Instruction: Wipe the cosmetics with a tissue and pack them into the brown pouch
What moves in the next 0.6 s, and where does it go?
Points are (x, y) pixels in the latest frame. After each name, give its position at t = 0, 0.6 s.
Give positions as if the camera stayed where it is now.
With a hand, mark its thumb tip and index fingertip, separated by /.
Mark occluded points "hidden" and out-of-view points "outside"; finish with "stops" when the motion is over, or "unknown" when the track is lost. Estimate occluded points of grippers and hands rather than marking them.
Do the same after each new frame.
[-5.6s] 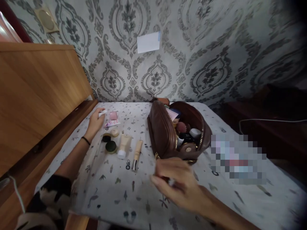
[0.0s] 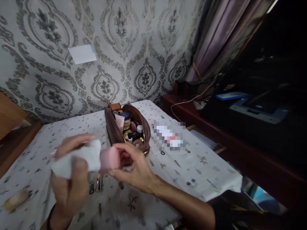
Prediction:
pink-capped cosmetic bottle: (105, 160) (81, 182)
white tissue: (78, 161) (87, 158)
left hand: (98, 155)/(105, 141) (87, 156)/(92, 146)
right hand: (108, 173)/(111, 147) (84, 202)/(84, 166)

